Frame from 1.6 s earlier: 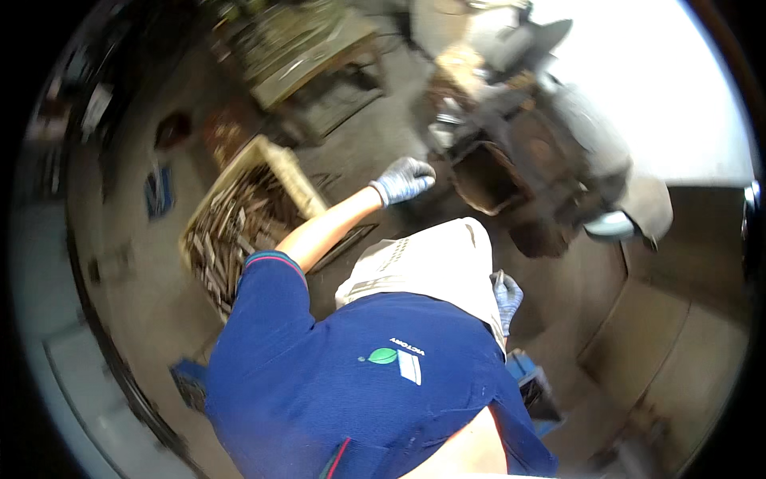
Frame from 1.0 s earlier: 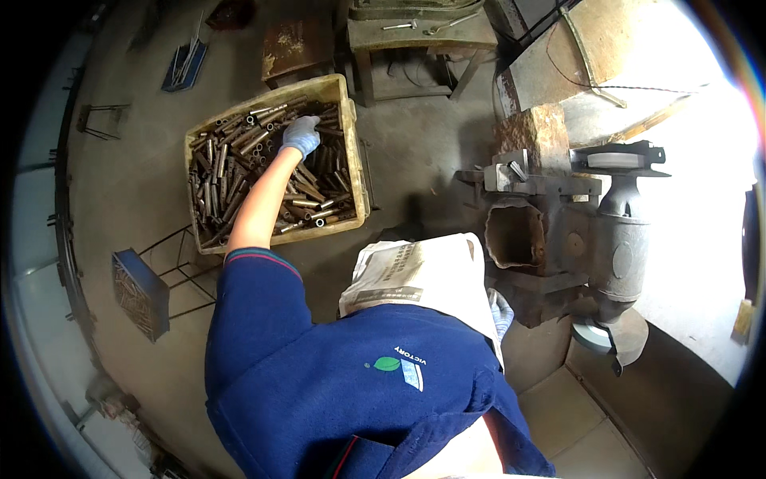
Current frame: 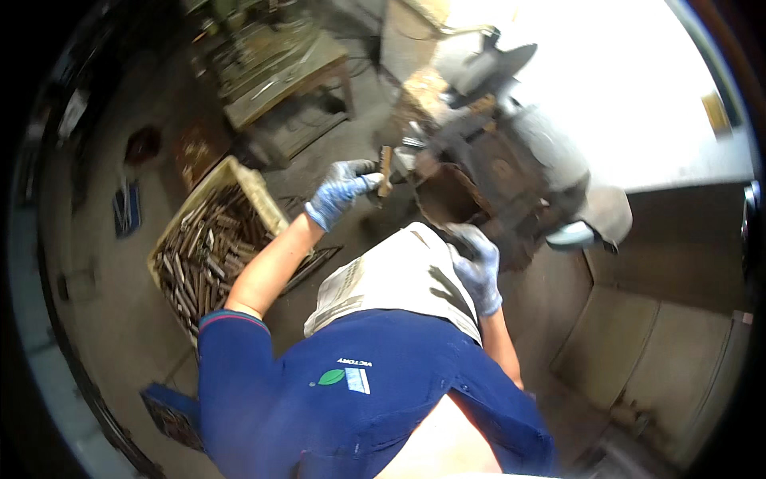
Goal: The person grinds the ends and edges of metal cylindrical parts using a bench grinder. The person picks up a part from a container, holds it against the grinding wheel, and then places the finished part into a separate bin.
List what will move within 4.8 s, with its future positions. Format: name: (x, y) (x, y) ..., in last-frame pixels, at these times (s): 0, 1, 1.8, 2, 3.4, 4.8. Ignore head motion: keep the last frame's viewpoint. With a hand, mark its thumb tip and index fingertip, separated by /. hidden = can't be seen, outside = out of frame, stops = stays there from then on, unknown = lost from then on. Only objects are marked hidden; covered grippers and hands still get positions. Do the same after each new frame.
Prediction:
rusty metal tube with holes: (385, 170) (524, 263) (538, 257) (538, 258) (538, 255) (544, 254)
left hand: (378, 178)/(384, 179) (517, 244)/(515, 247) (530, 242)/(530, 244) (531, 243)/(531, 245) (532, 239)/(533, 241) (526, 236)/(529, 236)
right hand: (455, 248)/(455, 229) (526, 289)/(528, 281) (537, 282)/(539, 274) (535, 280)/(541, 274) (540, 274)/(538, 268) (540, 285)/(549, 272)

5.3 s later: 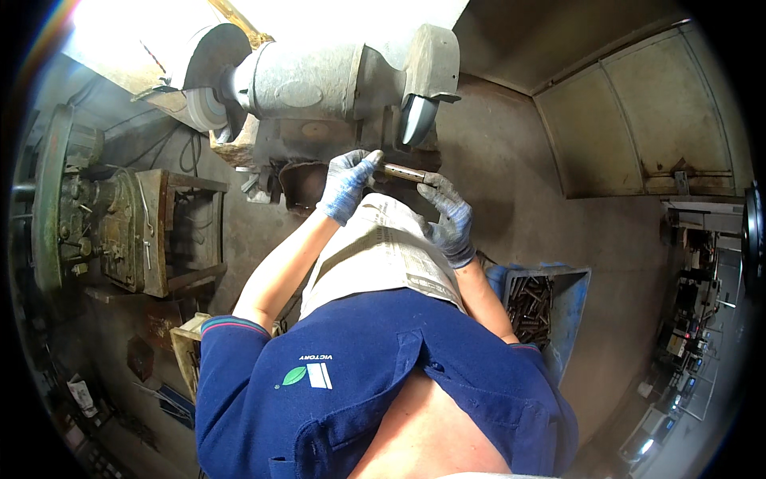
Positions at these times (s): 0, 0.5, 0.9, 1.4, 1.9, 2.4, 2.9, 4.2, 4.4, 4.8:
rusty metal tube with holes: (405, 172) (411, 164) (417, 153) (397, 149) (416, 152) (391, 146) (398, 164) hidden hidden hidden
left hand: (378, 157)/(380, 164) (388, 164)/(391, 159) (399, 153)/(401, 151) (382, 148)/(385, 146) (397, 147)/(402, 149) (374, 142)/(378, 143) (371, 167)/(375, 161) (318, 221)/(322, 219) (280, 246)/(283, 244) (214, 352)/(213, 349)
right hand: (416, 212)/(421, 185) (434, 188)/(430, 174) (438, 171)/(434, 163) (420, 163)/(416, 157) (433, 165)/(427, 164) (412, 161)/(406, 158) (414, 194)/(416, 175) (518, 284)/(521, 280) (414, 255)/(410, 254) (352, 247)/(358, 256)

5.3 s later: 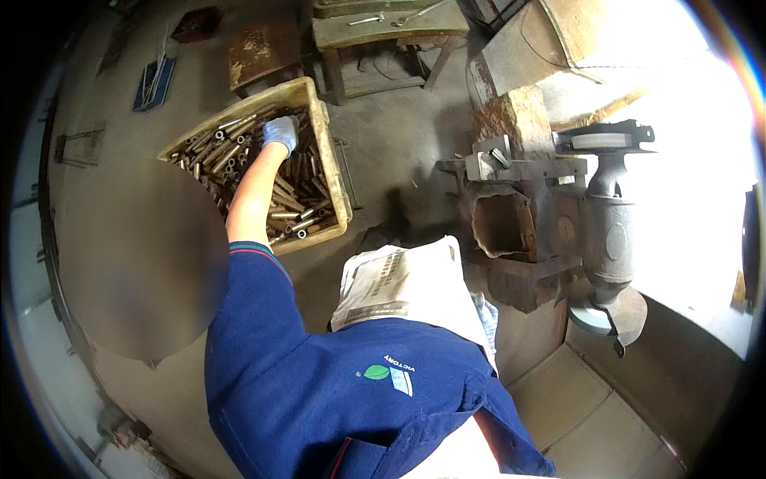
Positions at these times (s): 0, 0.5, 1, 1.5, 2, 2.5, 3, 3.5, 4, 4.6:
rusty metal tube with holes: hidden (320, 117) (540, 267) (538, 325) (542, 316) (547, 316) (554, 314) (555, 315) (558, 298) (554, 306)
left hand: (290, 129)/(291, 128) (325, 132)/(322, 119) (537, 268)/(539, 264) (536, 320)/(538, 313) (538, 298)/(540, 296) (544, 297)/(543, 296) (552, 299)/(552, 299) (556, 303)/(556, 303) (557, 287)/(558, 287) (555, 290)/(555, 292)
right hand: (479, 294)/(464, 297) (490, 296)/(485, 291) (501, 313)/(523, 299) (518, 339)/(533, 335) (530, 332)/(536, 329) (531, 330)/(545, 332) (541, 332)/(549, 330) (546, 334)/(550, 329) (550, 317)/(551, 314) (549, 322)/(547, 316)

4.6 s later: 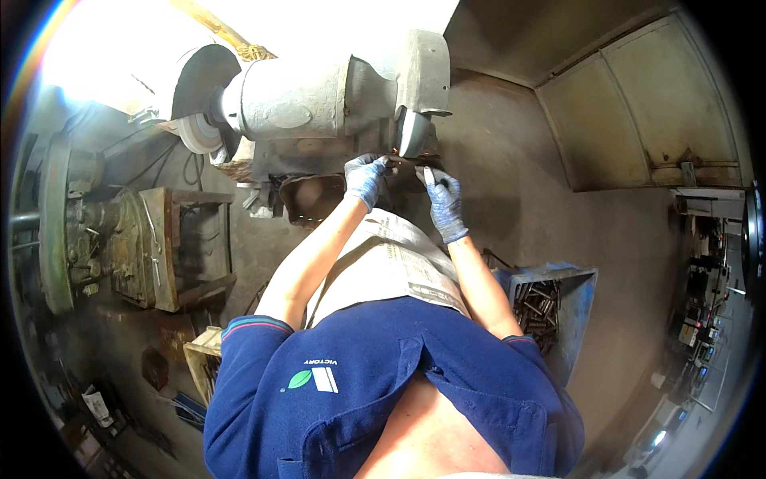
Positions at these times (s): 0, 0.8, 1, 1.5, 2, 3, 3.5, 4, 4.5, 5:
rusty metal tube with holes: (407, 162) (396, 178) (400, 183) (406, 186) (412, 160) (389, 186) (399, 173) (416, 163) (390, 158) (413, 161)
left hand: (387, 158)/(390, 157) (369, 184)/(371, 176) (371, 190)/(374, 180) (376, 192)/(380, 184) (393, 158)/(397, 157) (361, 172)/(365, 177) (374, 172)/(377, 170) (399, 160)/(402, 160) (373, 156)/(376, 155) (394, 157)/(397, 158)
right hand: (425, 172)/(418, 172) (421, 209)/(416, 189) (424, 224)/(422, 195) (428, 225)/(429, 199) (439, 172)/(430, 167) (402, 226)/(409, 199) (420, 203)/(417, 187) (435, 178)/(434, 171) (411, 173)/(409, 168) (432, 175)/(428, 169)

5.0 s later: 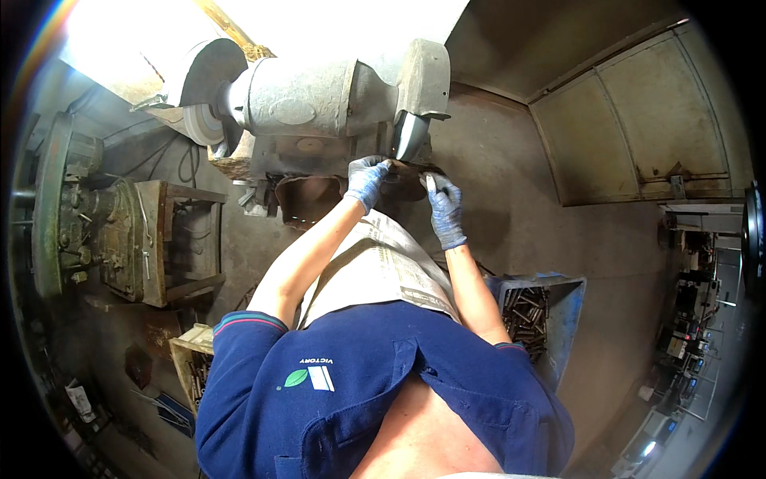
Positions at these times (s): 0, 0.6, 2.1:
rusty metal tube with holes: (409, 166) (383, 161) hidden
left hand: (391, 161)/(394, 162) (365, 160)/(369, 159) (339, 255)/(337, 251)
right hand: (427, 180)/(423, 174) (405, 181)/(401, 171) (363, 253)/(372, 247)

